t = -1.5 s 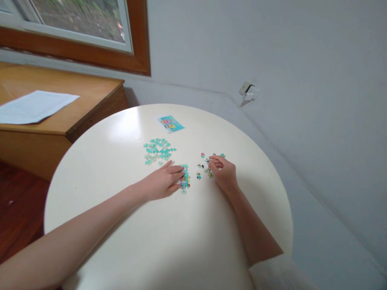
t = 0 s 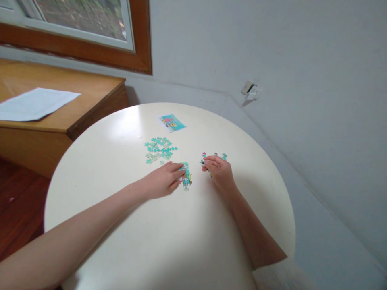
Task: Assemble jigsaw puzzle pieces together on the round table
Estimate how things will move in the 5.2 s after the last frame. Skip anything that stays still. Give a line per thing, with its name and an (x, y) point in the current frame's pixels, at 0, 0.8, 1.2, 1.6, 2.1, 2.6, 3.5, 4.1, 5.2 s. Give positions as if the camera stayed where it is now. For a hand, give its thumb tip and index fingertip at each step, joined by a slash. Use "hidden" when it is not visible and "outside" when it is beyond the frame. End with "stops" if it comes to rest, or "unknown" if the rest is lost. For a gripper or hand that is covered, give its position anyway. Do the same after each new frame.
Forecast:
teal and black jigsaw piece: (203, 162) (197, 170) (197, 172) (197, 170) (196, 172) (195, 173) (194, 176) (199, 170) (199, 172)
right hand: (203, 161)/(204, 161) (198, 169)/(197, 170) (198, 170)/(197, 170) (197, 170)/(196, 169) (198, 171)/(197, 170) (195, 173)/(196, 173) (194, 175)/(195, 176) (201, 170)/(199, 170) (204, 169)/(202, 168)

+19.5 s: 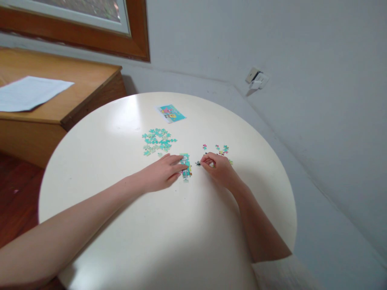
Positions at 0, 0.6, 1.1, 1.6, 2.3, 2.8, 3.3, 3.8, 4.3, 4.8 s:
teal and black jigsaw piece: (198, 163) (198, 163) (198, 164) (197, 165) (196, 170) (193, 172) stops
left hand: (180, 172)/(187, 169) (181, 172)/(187, 170) (183, 172)/(188, 173) (180, 177)/(187, 180) (180, 175)/(187, 176) stops
right hand: (203, 163)/(201, 164) (203, 162)/(200, 162) (203, 164)/(198, 164) (201, 164)/(197, 165) (198, 168)/(194, 169) (196, 170)/(194, 172) stops

